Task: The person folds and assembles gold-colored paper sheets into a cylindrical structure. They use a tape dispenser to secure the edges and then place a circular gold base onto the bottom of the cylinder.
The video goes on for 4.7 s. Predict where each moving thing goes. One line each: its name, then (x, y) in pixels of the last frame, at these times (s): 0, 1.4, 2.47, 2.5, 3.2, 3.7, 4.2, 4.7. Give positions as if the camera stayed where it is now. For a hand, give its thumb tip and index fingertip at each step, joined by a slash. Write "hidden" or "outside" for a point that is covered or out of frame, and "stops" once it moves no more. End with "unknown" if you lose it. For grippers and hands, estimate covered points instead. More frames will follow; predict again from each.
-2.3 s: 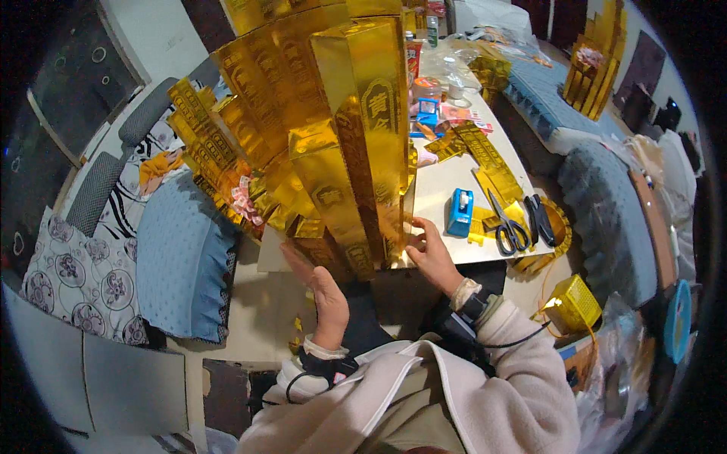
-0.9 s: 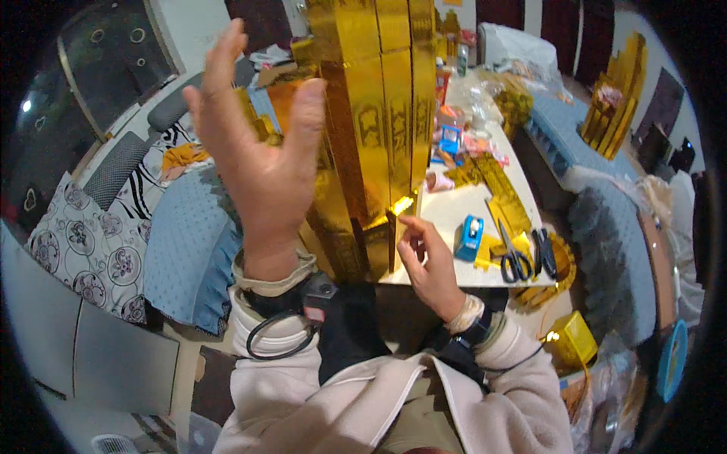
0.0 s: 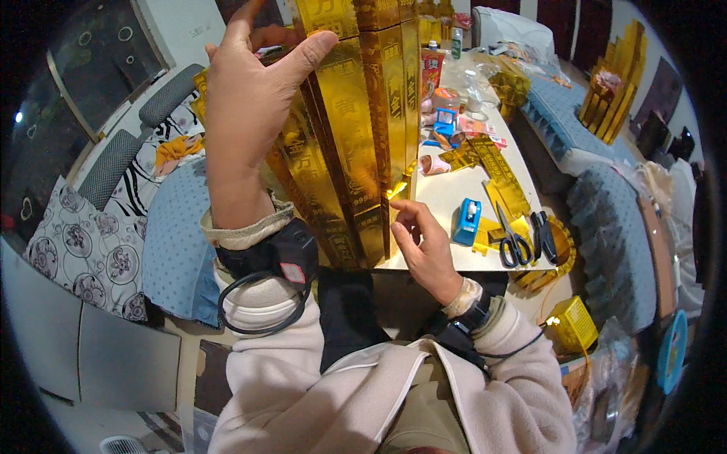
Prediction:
tall gold paper structure: (341, 142) (347, 143) (356, 146) (355, 146) (342, 147) (340, 147) (351, 145) (354, 144)
left hand: (357, 12)/outside (331, 40)/(294, 17) (340, 35)/(276, 11) (340, 34)/(276, 11) (356, 38)/(302, 17) (351, 33)/(304, 15) (346, 33)/(291, 13) (346, 33)/(288, 10)
right hand: (395, 225)/(396, 205) (451, 207)/(456, 198) (467, 238)/(463, 248) (467, 238)/(463, 248) (403, 219)/(405, 221) (381, 205)/(383, 217) (428, 233)/(431, 239) (473, 222)/(470, 226)

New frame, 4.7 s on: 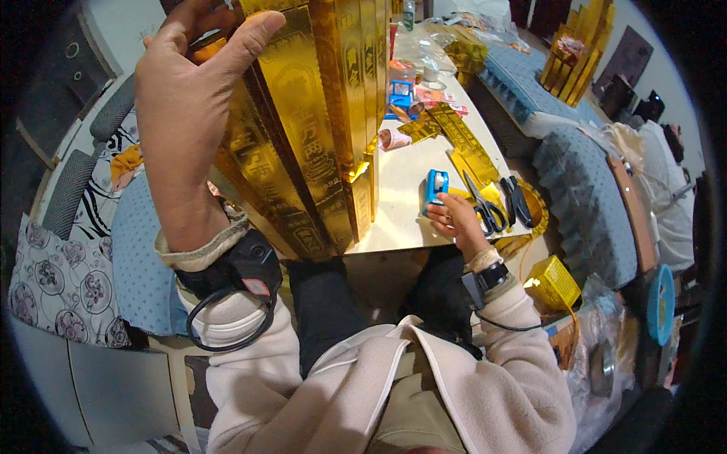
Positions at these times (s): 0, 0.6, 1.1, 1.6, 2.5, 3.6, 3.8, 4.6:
tall gold paper structure: (304, 127) (303, 128) (289, 133) (287, 134) (304, 123) (292, 88) (296, 89) (288, 100)
left hand: outside outside (292, 2)/outside outside (226, 174)/(152, 148) (290, 81)/(175, 20) (282, 86)/(172, 33) (274, 93)/(227, 29)
right hand: (441, 194)/(438, 198) (433, 210)/(427, 217) (350, 206)/(351, 210) (334, 194)/(337, 209) (359, 227)/(375, 200) (356, 201)/(359, 172) (359, 188)/(358, 166) (348, 186)/(349, 172)

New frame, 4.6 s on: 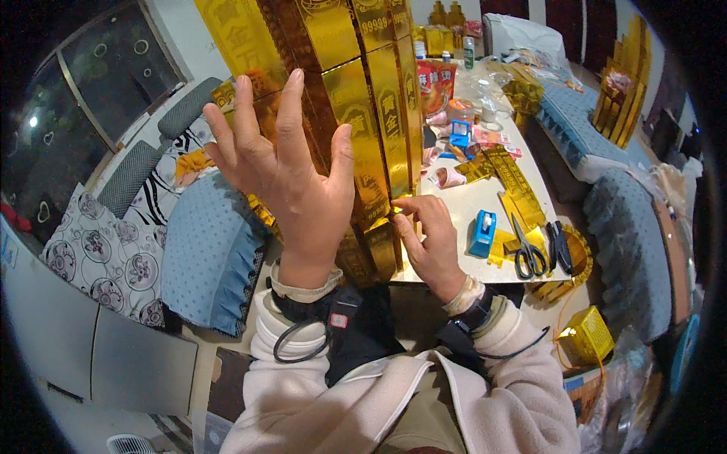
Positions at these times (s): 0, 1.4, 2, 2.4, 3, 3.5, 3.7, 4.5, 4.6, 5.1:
tall gold paper structure: (354, 136) (358, 139) (349, 119) (351, 123) (358, 135) (346, 147) (345, 148) (348, 152) (352, 151) (354, 154)
left hand: (343, 130)/(307, 75) (343, 120)/(311, 64) (336, 115)/(304, 57) (320, 111)/(302, 65) (328, 112)/(312, 76) (337, 158)/(384, 127) (353, 166)/(376, 147) (347, 168)/(380, 154) stops
right hand: (401, 217)/(403, 204) (368, 235)/(395, 212) (366, 234)/(398, 211) (365, 231)/(396, 209) (364, 233)/(394, 209) (362, 234)/(393, 210) (363, 232)/(394, 210) (464, 231)/(479, 217) (485, 233)/(496, 223) (489, 233)/(486, 237)

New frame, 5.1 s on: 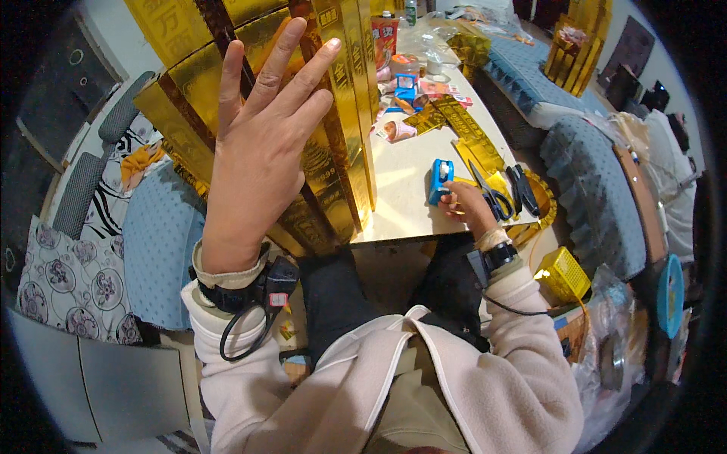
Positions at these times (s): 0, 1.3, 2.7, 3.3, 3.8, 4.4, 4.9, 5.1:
tall gold paper structure: (293, 109) (283, 118) (290, 113) (291, 116) (286, 122) stops
left hand: (283, 122)/(319, 101) (307, 121)/(321, 106) (296, 123)/(318, 106) (306, 118)/(317, 113) (311, 131)/(319, 110) (315, 127)/(321, 107) stops
right hand: (448, 182)/(445, 187) (347, 187)/(348, 189) (449, 182)/(446, 188) (445, 199)/(439, 209) (380, 203)/(382, 203) (333, 186)/(336, 195) (344, 221)/(359, 231) (382, 200)/(390, 198)

